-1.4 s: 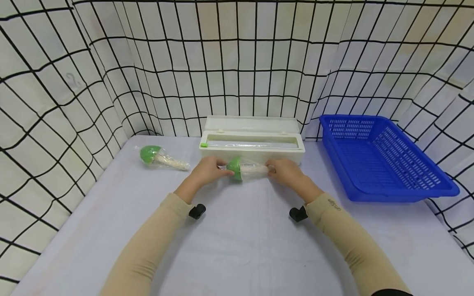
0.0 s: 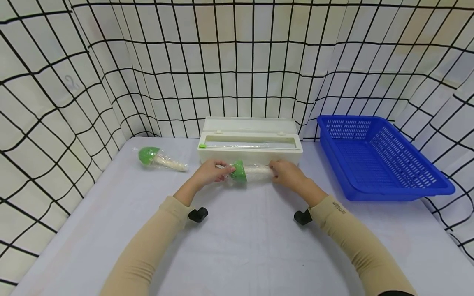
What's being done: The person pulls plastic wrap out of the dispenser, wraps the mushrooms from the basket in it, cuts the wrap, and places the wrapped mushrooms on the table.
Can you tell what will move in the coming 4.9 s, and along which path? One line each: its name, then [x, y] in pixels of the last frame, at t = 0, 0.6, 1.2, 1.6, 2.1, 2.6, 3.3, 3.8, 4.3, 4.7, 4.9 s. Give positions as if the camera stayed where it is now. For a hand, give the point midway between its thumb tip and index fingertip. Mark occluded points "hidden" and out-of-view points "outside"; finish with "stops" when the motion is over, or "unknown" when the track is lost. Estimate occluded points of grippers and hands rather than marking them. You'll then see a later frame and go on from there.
left hand: [224, 170] [222, 167] [218, 165] [216, 164] [214, 163] [216, 167] [215, 169] [213, 167] stops
right hand: [263, 174] [263, 174] [261, 180] [258, 180] [257, 181] [258, 182] [256, 185] [256, 181] stops

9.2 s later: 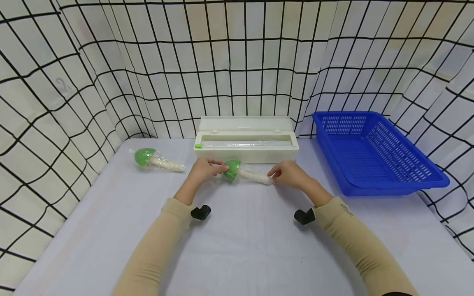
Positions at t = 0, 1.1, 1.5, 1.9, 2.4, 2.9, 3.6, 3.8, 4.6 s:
green-capped mushroom in plastic wrap: [244, 173] [243, 176] [243, 175] [243, 177] [241, 184] [240, 184] [241, 181] [240, 182] [240, 189]
left hand: [217, 166] [214, 167] [215, 170] [216, 171] [213, 178] [213, 179] [213, 176] [213, 175] [211, 181]
right hand: [261, 179] [256, 181] [256, 176] [256, 178] [255, 180] [254, 182] [253, 182] [252, 182] [251, 190]

